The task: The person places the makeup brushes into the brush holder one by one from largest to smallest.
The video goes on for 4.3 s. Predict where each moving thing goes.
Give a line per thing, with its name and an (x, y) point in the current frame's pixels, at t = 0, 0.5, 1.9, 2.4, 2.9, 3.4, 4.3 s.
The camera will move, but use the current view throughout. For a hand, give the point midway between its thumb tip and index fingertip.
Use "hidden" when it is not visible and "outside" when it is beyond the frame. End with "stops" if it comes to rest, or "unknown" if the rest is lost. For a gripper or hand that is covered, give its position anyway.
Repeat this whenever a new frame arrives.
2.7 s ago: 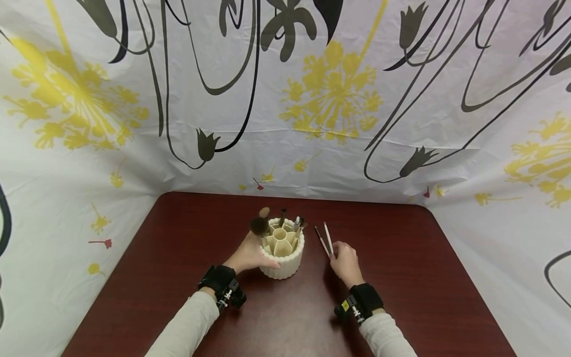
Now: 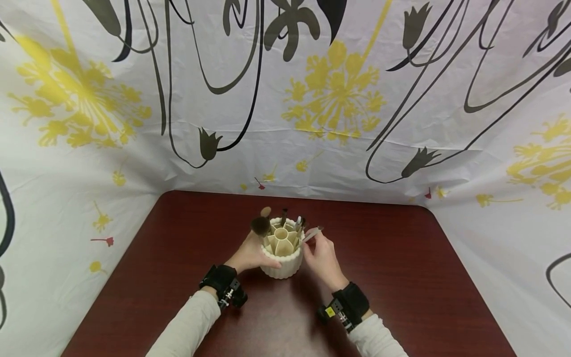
right hand: (307, 241) (307, 242) (325, 250) (334, 253) (333, 255) stops

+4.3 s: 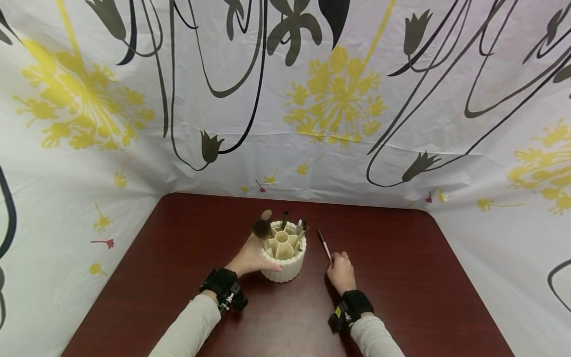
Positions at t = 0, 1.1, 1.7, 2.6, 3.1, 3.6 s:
thin black-tipped makeup brush: (326, 247) (326, 236) (322, 232) (313, 233) (309, 237) (304, 244)
right hand: (334, 262) (331, 253) (324, 245) (313, 240) stops

